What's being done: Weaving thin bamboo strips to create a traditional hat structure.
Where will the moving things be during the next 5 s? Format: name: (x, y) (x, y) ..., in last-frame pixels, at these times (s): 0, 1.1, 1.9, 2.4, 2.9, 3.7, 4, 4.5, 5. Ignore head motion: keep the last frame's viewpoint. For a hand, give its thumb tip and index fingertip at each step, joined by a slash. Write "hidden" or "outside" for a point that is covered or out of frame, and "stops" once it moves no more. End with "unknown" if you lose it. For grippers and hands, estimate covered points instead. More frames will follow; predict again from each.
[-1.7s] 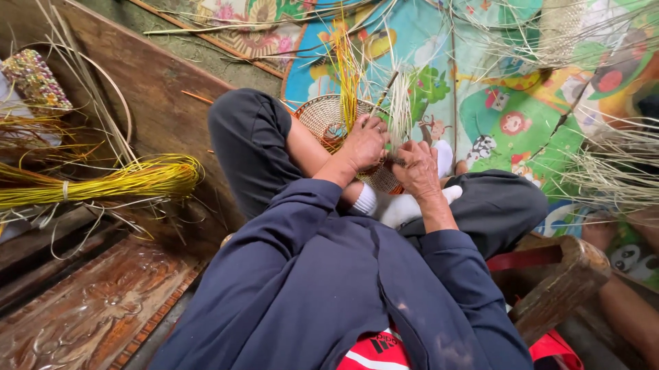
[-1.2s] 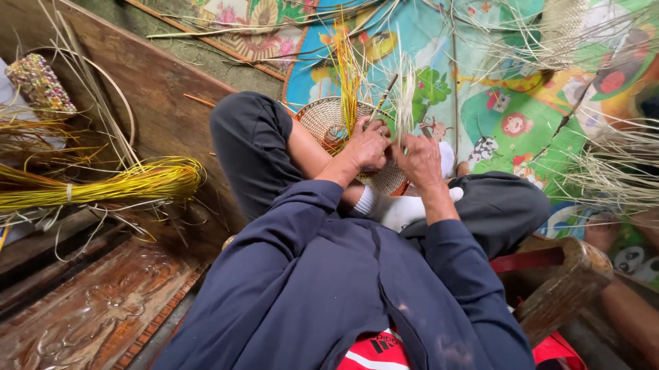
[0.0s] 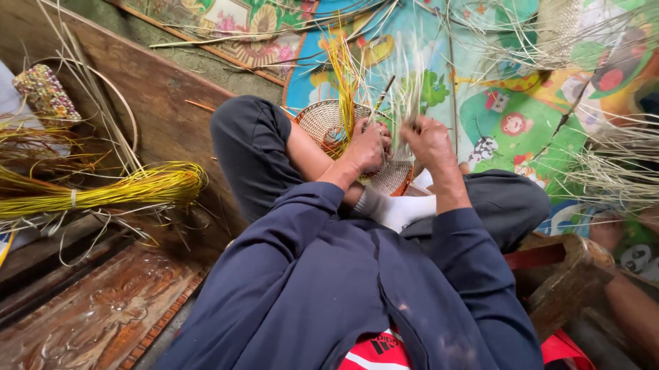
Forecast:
right hand: (398, 135)/(404, 134) (397, 159)/(398, 160) (400, 152)/(408, 153) (403, 149)/(409, 149) (404, 155)/(408, 156) (405, 150)/(410, 152) (404, 151)/(412, 153) (408, 130)/(413, 132) (406, 162)/(415, 161)

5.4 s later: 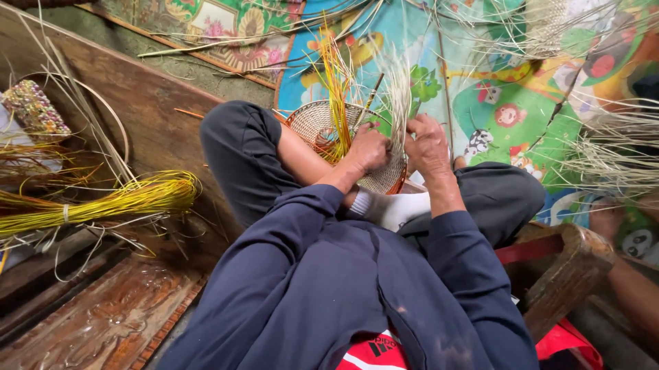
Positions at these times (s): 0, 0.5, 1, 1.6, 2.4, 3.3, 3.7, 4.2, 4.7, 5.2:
right hand: (400, 135)/(405, 139) (401, 159)/(407, 158) (401, 152)/(404, 152) (398, 136)/(403, 142) (402, 153)/(406, 153) (402, 153)/(406, 152) (403, 155)/(407, 153) (406, 133)/(406, 139) (405, 159)/(408, 157) (408, 138)/(409, 144)

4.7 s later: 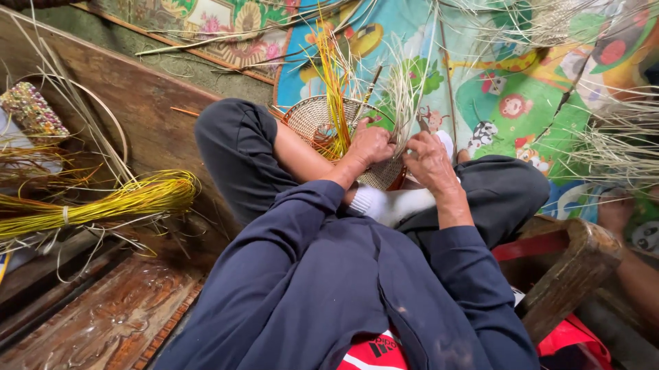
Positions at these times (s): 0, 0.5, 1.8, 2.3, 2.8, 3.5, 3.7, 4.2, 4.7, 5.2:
left hand: (393, 145)/(386, 148) (392, 150)/(388, 147) (397, 149)/(387, 145) (398, 145)/(388, 147) (395, 148)/(388, 144) (399, 146)/(390, 146) (399, 144)/(391, 143) (396, 144)/(394, 139) (390, 28)/(381, 30) (391, 83)/(370, 44)
right hand: (404, 155)/(407, 153) (406, 135)/(407, 141) (410, 145)/(415, 146) (406, 156)/(405, 152) (406, 127)/(403, 125) (409, 133)/(406, 134) (402, 159)/(408, 152) (403, 127)/(398, 135) (435, 147)/(436, 154) (407, 150)/(428, 129)

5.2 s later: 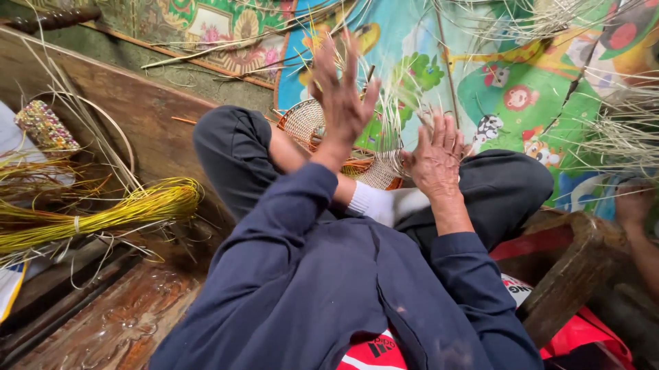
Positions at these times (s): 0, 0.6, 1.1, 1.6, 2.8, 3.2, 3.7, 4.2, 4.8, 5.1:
left hand: (381, 87)/(355, 51) (410, 202)/(416, 181) (411, 203)/(418, 185) (420, 157)/(421, 148) (407, 142)/(396, 142) (478, 144)/(481, 153) (431, 130)/(402, 137) (412, 140)/(394, 140) (421, 137)/(406, 136) (424, 129)/(400, 126)
right hand: (403, 152)/(422, 131) (559, 65)/(538, 58) (407, 151)/(402, 141) (409, 143)/(410, 144) (407, 149)/(403, 146) (411, 151)/(406, 152) (416, 140)/(411, 145) (412, 146)/(405, 144) (416, 138)/(414, 146) (409, 135)/(406, 137)

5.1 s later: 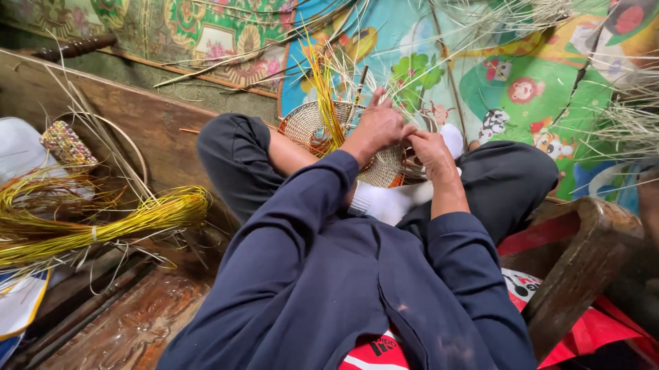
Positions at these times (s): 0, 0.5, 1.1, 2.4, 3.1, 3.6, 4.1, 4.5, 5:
left hand: (418, 127)/(396, 126) (422, 136)/(413, 141) (419, 129)/(394, 134) (413, 125)/(392, 130) (339, 84)/(334, 86) (380, 149)/(370, 146) (369, 150)/(366, 154) stops
right hand: (406, 134)/(403, 136) (410, 149)/(405, 145) (410, 140)/(405, 139) (406, 138)/(402, 137) (401, 148)/(395, 143) (395, 149)/(395, 148) (391, 151)/(395, 136) (397, 140)/(398, 136) (398, 141)/(396, 139)

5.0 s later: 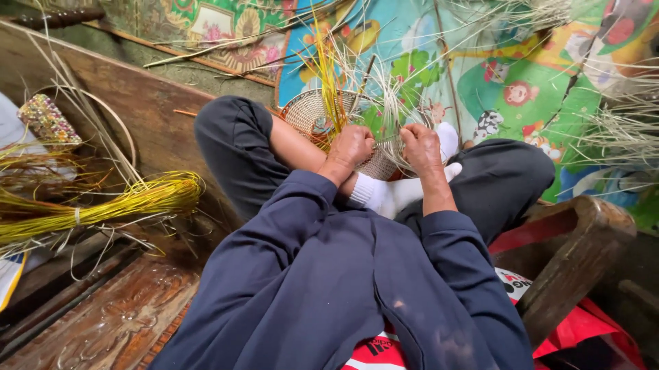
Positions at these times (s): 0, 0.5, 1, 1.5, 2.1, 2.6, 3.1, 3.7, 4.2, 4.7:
left hand: (371, 141)/(372, 144) (293, 97)/(293, 97) (234, 128)/(232, 126) (204, 146)/(206, 146) (379, 137)/(375, 129) (376, 144)/(375, 136) (374, 143)/(372, 133) (378, 133)/(371, 129) (382, 143)/(376, 140) (383, 138)/(374, 135)
right hand: (401, 133)/(399, 131) (405, 132)/(403, 135) (404, 132)/(404, 135) (406, 138)/(406, 135) (378, 146)/(376, 126) (408, 141)/(401, 132) (387, 134)/(394, 140) (388, 146)/(387, 148) (382, 122)/(390, 122) (385, 147)/(391, 148)

